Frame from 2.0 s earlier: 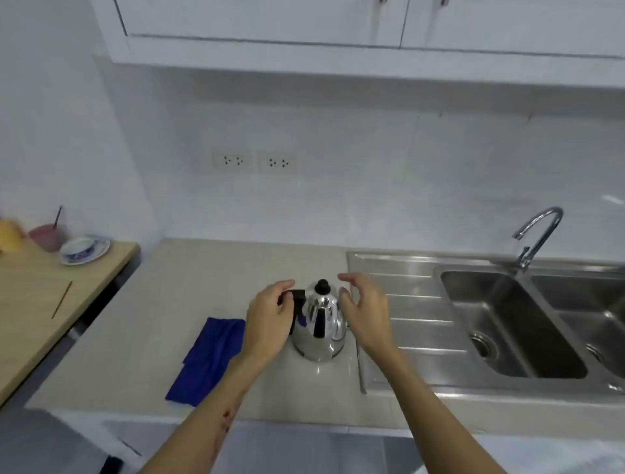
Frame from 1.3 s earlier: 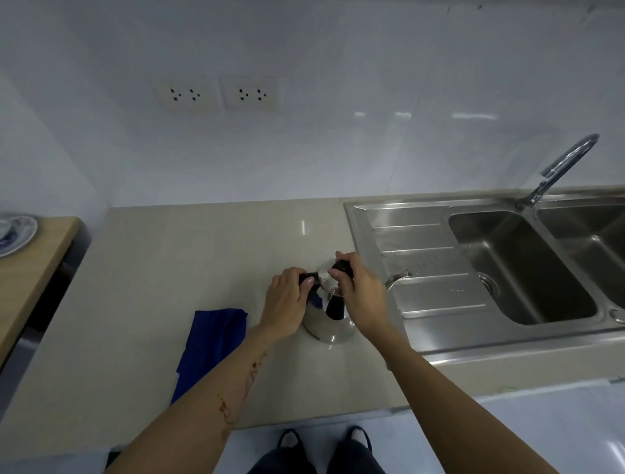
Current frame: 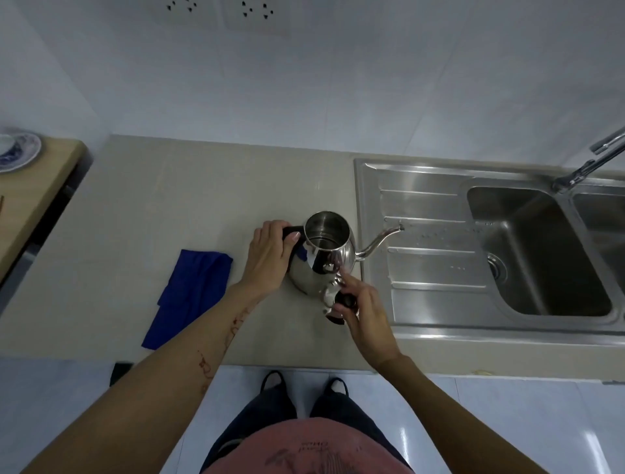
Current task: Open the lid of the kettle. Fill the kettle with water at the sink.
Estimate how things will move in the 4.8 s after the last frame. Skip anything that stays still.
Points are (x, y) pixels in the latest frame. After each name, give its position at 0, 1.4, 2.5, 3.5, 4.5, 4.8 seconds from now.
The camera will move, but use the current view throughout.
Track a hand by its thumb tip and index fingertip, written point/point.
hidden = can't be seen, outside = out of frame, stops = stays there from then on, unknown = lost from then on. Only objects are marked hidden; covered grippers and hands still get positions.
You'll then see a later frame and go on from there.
stainless steel gooseneck kettle: (321, 260) (398, 236) (571, 194) (572, 184) (563, 186) (563, 185)
steel kettle lid with black knob: (340, 300) (360, 313) hidden hidden hidden hidden
left hand: (293, 232)/(288, 229) (375, 183)/(369, 225) (550, 159)/(556, 179) (551, 149)/(556, 168) (543, 151)/(547, 169) (542, 152)/(548, 169)
right hand: (337, 304)/(343, 277) (451, 218)/(451, 204) (599, 191)/(603, 155) (579, 179)/(577, 149) stops

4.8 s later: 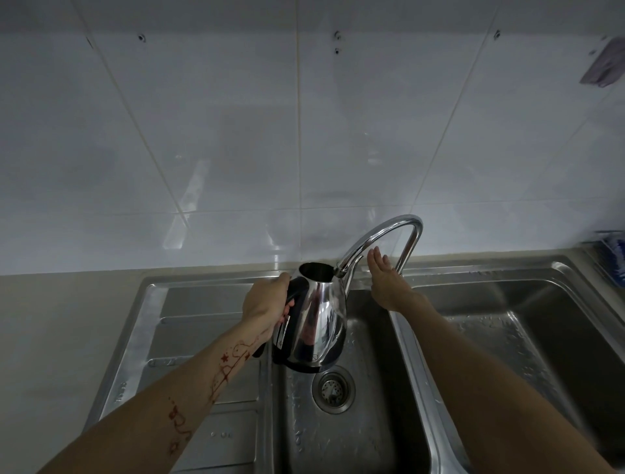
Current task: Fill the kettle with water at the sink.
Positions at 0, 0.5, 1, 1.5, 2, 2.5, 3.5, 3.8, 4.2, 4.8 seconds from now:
stainless steel gooseneck kettle: (311, 319) (307, 327) (304, 323) (304, 327) (301, 328) (310, 325) (319, 318) (318, 317) (316, 320) (287, 375)
left hand: (286, 277)/(293, 298) (282, 281)/(287, 307) (278, 280)/(285, 303) (280, 282)/(285, 308) (277, 285)/(281, 310) (289, 282)/(293, 306) (297, 273)/(304, 297) (296, 274)/(304, 298) (295, 277)/(302, 298) (266, 318)/(272, 354)
right hand: (380, 286)/(373, 250) (378, 287)/(373, 250) (377, 287)/(373, 250) (376, 284)/(375, 249) (376, 280)/(374, 244) (376, 280)/(373, 246) (389, 296)/(384, 254) (387, 294)/(381, 252) (388, 298)/(383, 261) (366, 335)/(357, 315)

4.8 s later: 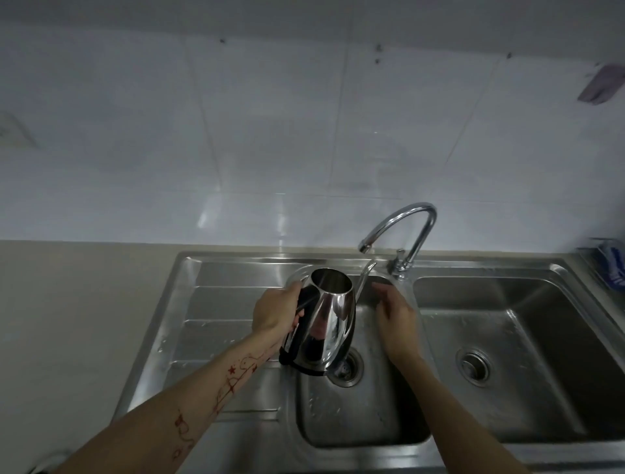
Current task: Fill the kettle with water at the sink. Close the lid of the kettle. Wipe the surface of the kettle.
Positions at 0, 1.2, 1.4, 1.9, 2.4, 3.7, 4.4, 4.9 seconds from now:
stainless steel gooseneck kettle: (320, 323) outside outside outside outside outside outside outside
steel kettle lid with black knob: (51, 465) (51, 465) (51, 465) outside outside outside outside outside
left hand: (301, 279)/(304, 310) outside outside outside outside outside outside outside
right hand: (382, 304)/(375, 287) (36, 413)/(18, 376) (29, 418)/(9, 380) outside outside outside outside outside

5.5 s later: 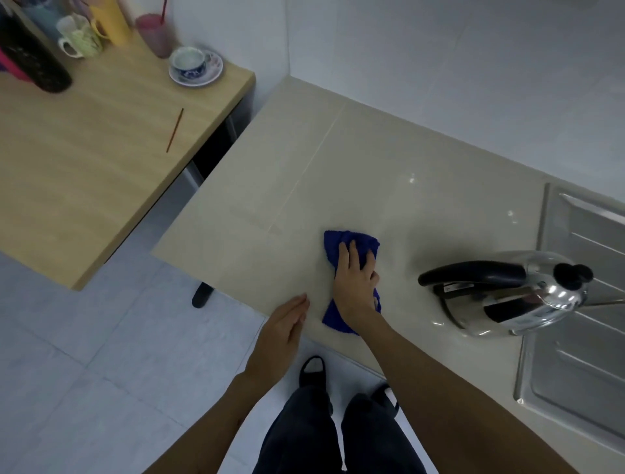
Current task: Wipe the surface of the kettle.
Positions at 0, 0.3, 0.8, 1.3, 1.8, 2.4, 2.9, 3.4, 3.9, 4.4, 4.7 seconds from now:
stainless steel gooseneck kettle: (513, 296) (513, 296) (497, 315) (539, 313) (619, 295) (622, 314) (577, 328) (617, 305) outside outside outside
steel kettle lid with black knob: (563, 281) (563, 281) (599, 265) outside outside outside outside outside outside outside outside
blue cloth: (351, 277) (397, 284) (573, 303) (615, 320) outside outside outside outside (618, 321) outside outside
left hand: (300, 320)/(305, 298) (325, 286)/(336, 269) (493, 240)/(472, 287) (533, 240)/(537, 271) (575, 225)/(589, 257) (567, 237)/(579, 271) (553, 234)/(563, 274) (566, 224)/(594, 255) (620, 183)/outside outside (620, 141)/outside
right hand: (340, 284)/(347, 245) (389, 287)/(389, 241) (529, 331)/(546, 280) (588, 329)/(613, 291) outside outside outside outside (575, 336)/(539, 313) (604, 314)/(603, 292) outside

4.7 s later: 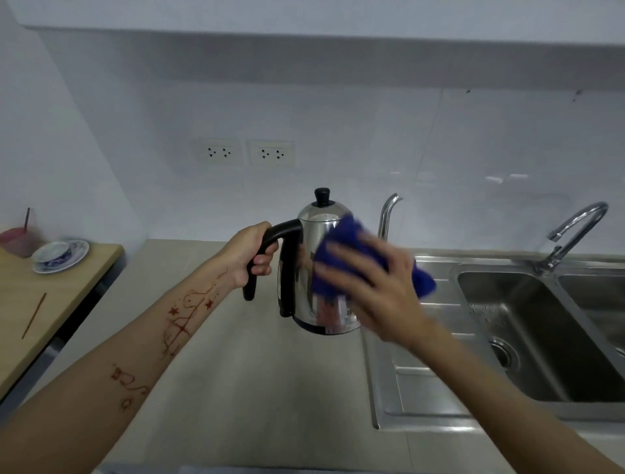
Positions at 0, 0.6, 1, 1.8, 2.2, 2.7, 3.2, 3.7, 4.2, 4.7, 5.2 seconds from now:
stainless steel gooseneck kettle: (322, 274) (327, 283) (324, 277) (315, 280) (320, 305) (326, 300) (333, 295) (330, 286) (324, 271) (325, 279) (330, 288)
steel kettle lid with black knob: (323, 204) (328, 208) (319, 208) (293, 213) (319, 237) (327, 232) (334, 230) (318, 219) (309, 205) (312, 216) (326, 223)
blue cloth: (356, 262) (344, 263) (368, 317) (392, 298) (397, 256) (402, 260) (405, 256) (376, 319) (371, 308) (357, 331) (366, 293)
left hand: (269, 235)/(268, 247) (274, 236)/(266, 251) (266, 237)/(260, 255) (250, 248)/(242, 269) (265, 252)/(257, 277) (271, 253)/(267, 275) (278, 252)/(277, 273) (269, 251)/(263, 270) (263, 240)/(258, 263) (265, 248)/(264, 266) (276, 250)/(272, 271)
right hand: (342, 274)/(324, 255) (337, 281)/(325, 254) (366, 331)/(376, 286) (401, 297)/(414, 254) (383, 281)/(369, 252) (398, 283)/(374, 263) (401, 280)/(379, 255) (379, 306)/(396, 262) (388, 255)/(405, 240) (373, 276)/(374, 274) (349, 209)/(345, 202)

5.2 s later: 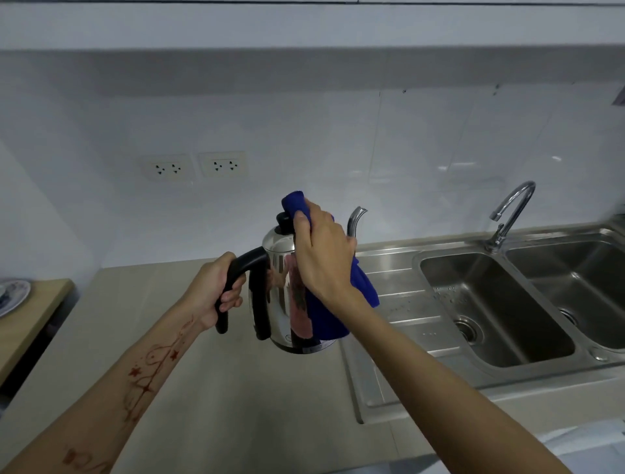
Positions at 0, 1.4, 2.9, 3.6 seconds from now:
stainless steel gooseneck kettle: (296, 293) (254, 319) (260, 262) (263, 259)
steel kettle lid with black knob: (284, 230) (241, 275) (259, 232) (262, 231)
blue cloth: (332, 293) (328, 383) (319, 388) (319, 388)
left hand: (237, 263)/(234, 285) (201, 316)/(209, 328) (224, 231)/(228, 253) (225, 228)/(234, 247)
right hand: (304, 214)/(300, 207) (311, 357)/(318, 325) (284, 261)/(280, 260) (285, 259)/(284, 258)

